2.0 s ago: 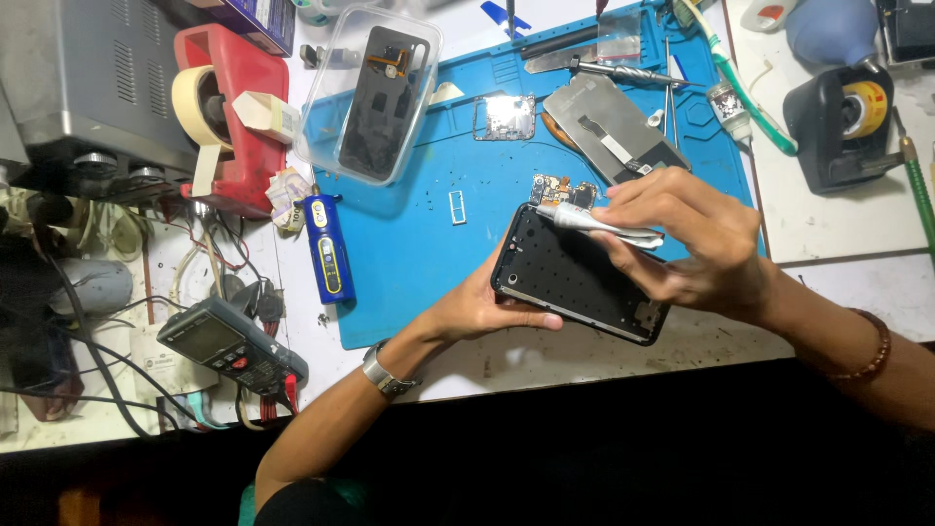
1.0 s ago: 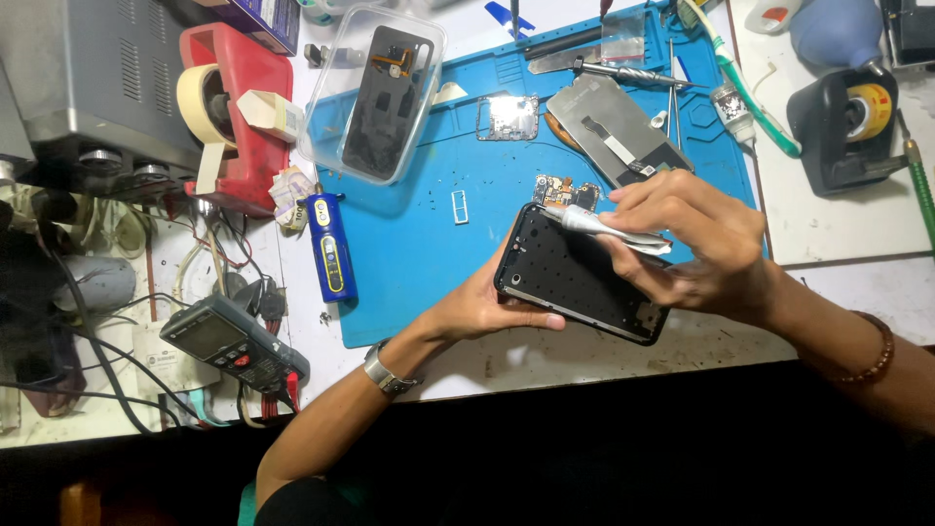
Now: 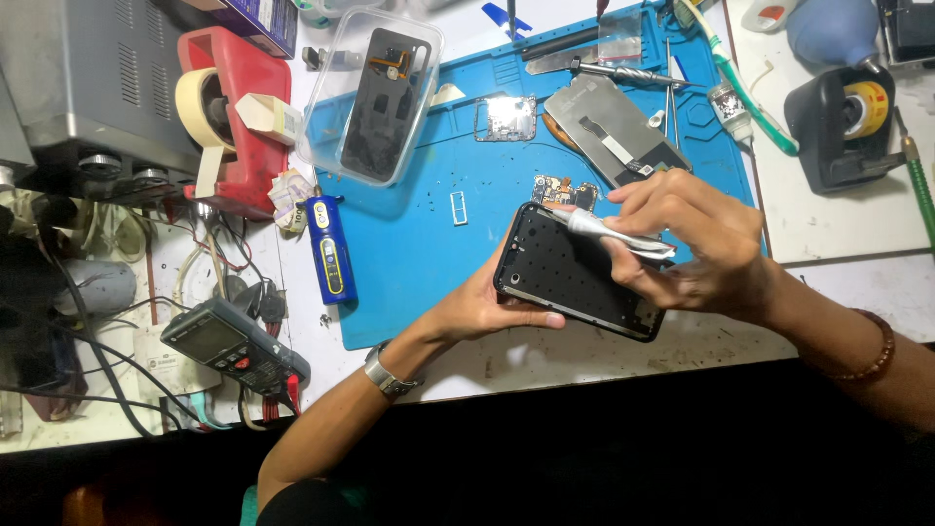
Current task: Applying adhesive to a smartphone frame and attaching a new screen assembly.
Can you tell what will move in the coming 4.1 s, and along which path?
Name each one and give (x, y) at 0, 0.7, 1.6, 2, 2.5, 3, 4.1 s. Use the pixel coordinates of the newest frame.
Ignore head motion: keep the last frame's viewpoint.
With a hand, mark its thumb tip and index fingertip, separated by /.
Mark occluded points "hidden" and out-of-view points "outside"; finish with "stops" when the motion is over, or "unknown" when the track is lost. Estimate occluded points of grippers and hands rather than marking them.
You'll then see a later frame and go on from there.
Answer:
black smartphone frame: (579, 272) (514, 166) (545, 201) (547, 215) (557, 215) stops
white adhesive tube: (609, 231) (641, 127) (658, 116) (553, 253) (549, 266) stops
left hand: (564, 320)/(571, 209) (490, 226)/(458, 137) (485, 198)/(563, 202) (472, 192)/(546, 178) stops
right hand: (605, 242)/(620, 231) (655, 136)/(662, 134) (665, 127)/(667, 118) (550, 261)/(551, 247) (547, 270)/(545, 258) stops

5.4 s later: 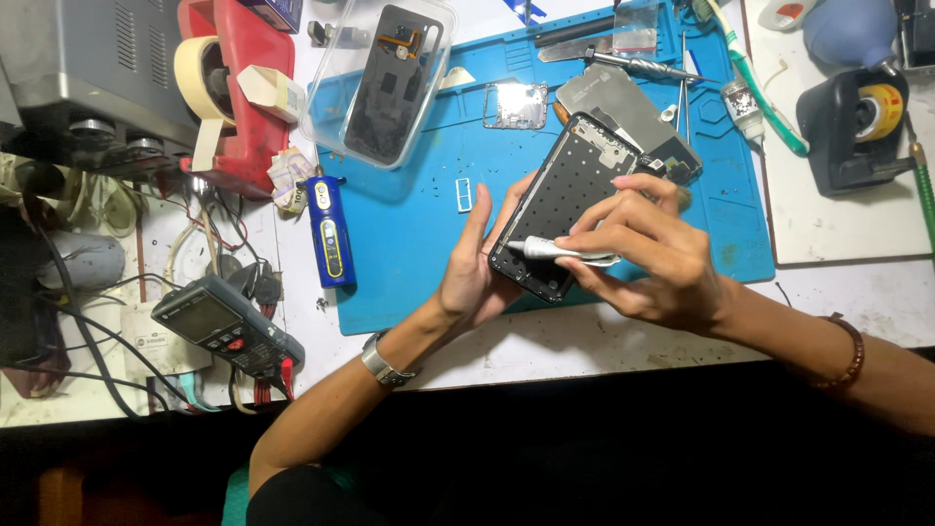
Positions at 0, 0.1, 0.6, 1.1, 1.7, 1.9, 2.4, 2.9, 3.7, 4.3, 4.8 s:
white adhesive tube: (565, 253) (567, 251) (567, 251) (570, 246) (575, 241) (576, 240) (577, 237) (582, 227) (588, 223) (585, 227) (590, 221)
right hand: (564, 256)/(565, 244) (562, 253)/(567, 242) (565, 255)/(567, 243) (567, 248)/(571, 239) (570, 244)/(577, 236) (571, 244)/(578, 236) (573, 242)/(580, 234) (578, 231)/(585, 225) (581, 225)/(591, 218) (580, 234)/(590, 225) (582, 224)/(593, 214)

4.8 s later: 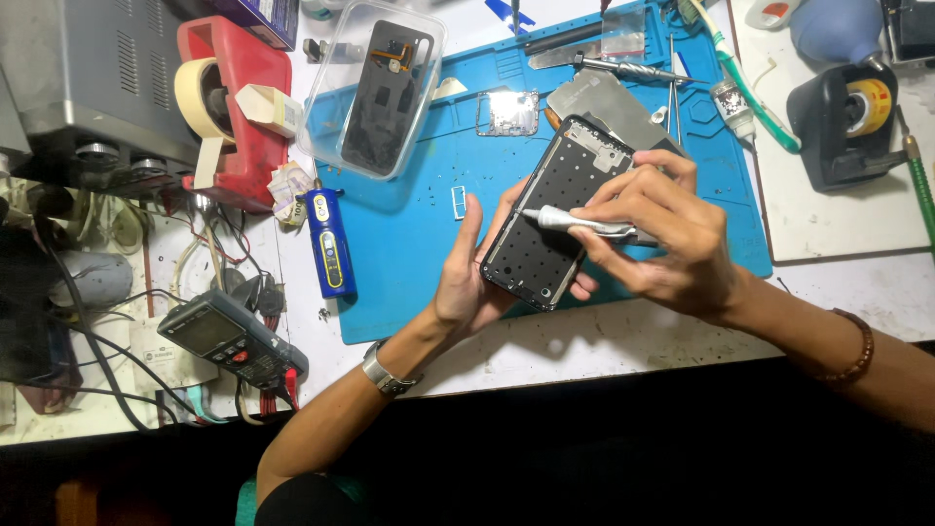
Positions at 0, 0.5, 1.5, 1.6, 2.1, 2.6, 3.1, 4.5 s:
white adhesive tube: (580, 224) (578, 225) (588, 214) (585, 218) (587, 215) (595, 208) (599, 202) (605, 197)
right hand: (573, 227)/(582, 217) (573, 230)/(582, 221) (579, 220)/(589, 210) (575, 222)/(585, 215) (579, 220)/(589, 211) (586, 213)/(596, 204) (591, 207)/(603, 203) (599, 203)/(612, 197)

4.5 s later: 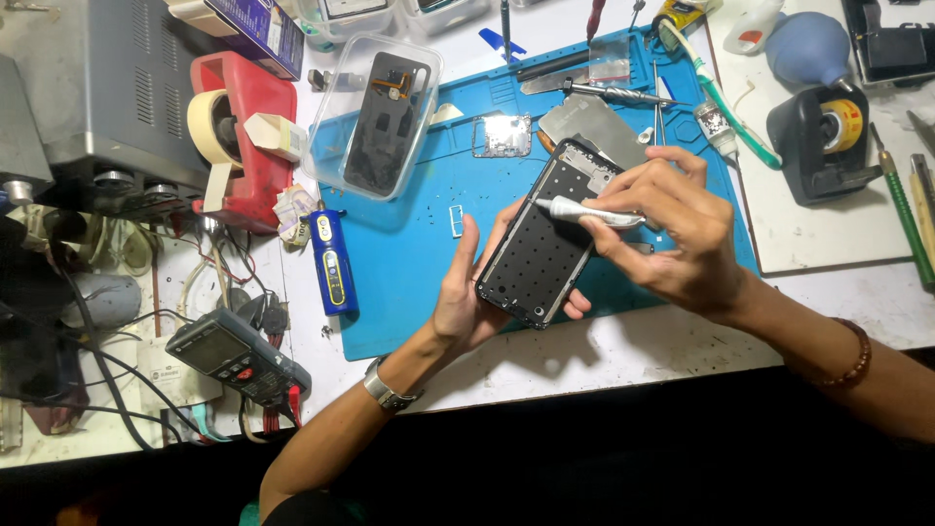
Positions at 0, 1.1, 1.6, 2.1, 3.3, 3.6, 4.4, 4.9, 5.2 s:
white adhesive tube: (592, 215) (595, 212) (598, 208) (599, 209) (605, 202) stops
right hand: (587, 221)/(598, 215) (588, 217)/(602, 214) (592, 213)/(606, 207) (593, 213)/(604, 207) (600, 208)/(612, 201) (598, 209)/(609, 203) (599, 209)/(611, 204) stops

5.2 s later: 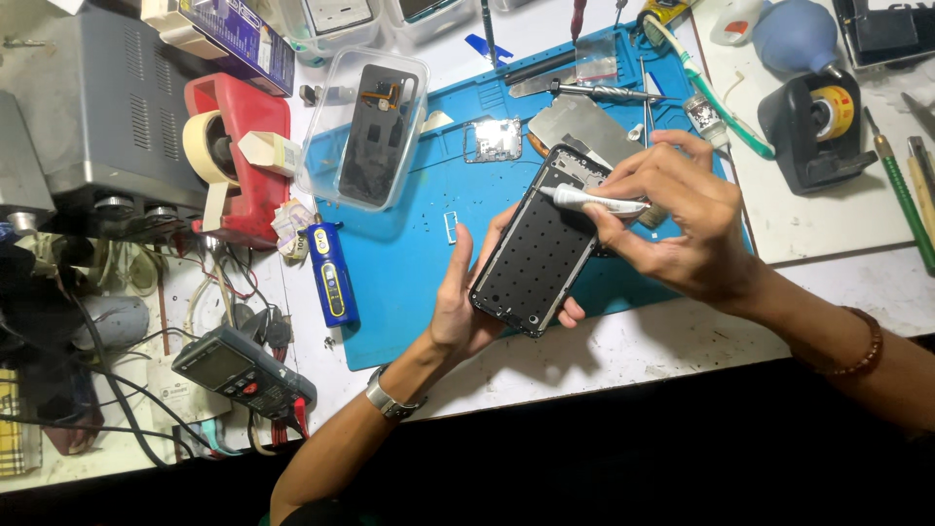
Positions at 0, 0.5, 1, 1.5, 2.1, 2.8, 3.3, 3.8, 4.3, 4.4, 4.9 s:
black smartphone frame: (542, 241) (543, 242) (543, 243) (542, 243) (544, 242) (545, 242) (545, 243) (545, 243) (539, 233) (518, 221) (499, 210)
white adhesive tube: (595, 202) (598, 197) (603, 191) (608, 185) (609, 183) (615, 176) (618, 173) (616, 177) (667, 118) (700, 84) (667, 72)
left hand: (464, 227)/(541, 200) (464, 229)/(541, 201) (463, 228)/(541, 201) (464, 228)/(541, 201) (464, 228)/(542, 201) (465, 229)/(544, 203) (465, 229)/(544, 203) (465, 230)/(544, 202) (451, 218)/(531, 194) (433, 209)/(513, 177) (413, 198)/(498, 169)
right hand: (588, 208)/(605, 203) (593, 203)/(604, 198) (599, 198)/(613, 192) (603, 190)/(620, 188) (607, 186)/(618, 182) (611, 179)/(622, 177) (617, 174)/(626, 170) (615, 179)/(626, 176) (668, 118)/(674, 114) (684, 84)/(726, 32) (690, 85)/(682, 48)

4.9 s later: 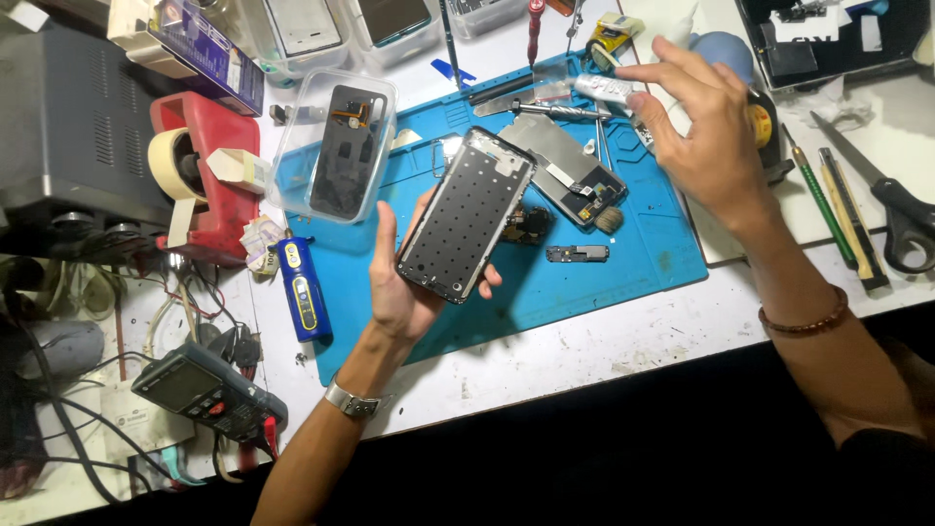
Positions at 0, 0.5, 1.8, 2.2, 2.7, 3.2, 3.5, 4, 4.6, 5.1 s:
black smartphone frame: (466, 215) (504, 245) (395, 215) (377, 206) (405, 136) (454, 155) (467, 171) (420, 161) (424, 172) (432, 178)
phone screen assembly with gray backing: (562, 167) (562, 167) (547, 166) (543, 159) (601, 111) (577, 132) (580, 125) (605, 91) (564, 107) (564, 118)
left hand: (384, 204)/(465, 178) (393, 208)/(513, 216) (365, 263)/(408, 161) (346, 255)/(394, 145) (390, 188)/(357, 95) (470, 201)/(369, 114) (474, 217)/(332, 145) (433, 213)/(424, 135) (413, 204)/(444, 143) (417, 207)/(453, 153)
right hand: (632, 101)/(623, 70) (545, 236)/(515, 159) (545, 200)/(559, 127) (545, 196)/(558, 126) (626, 137)/(578, 112) (610, 126)/(572, 108) (625, 103)/(581, 99) (619, 108)/(597, 94) (606, 153)/(571, 96) (607, 182)/(563, 117)

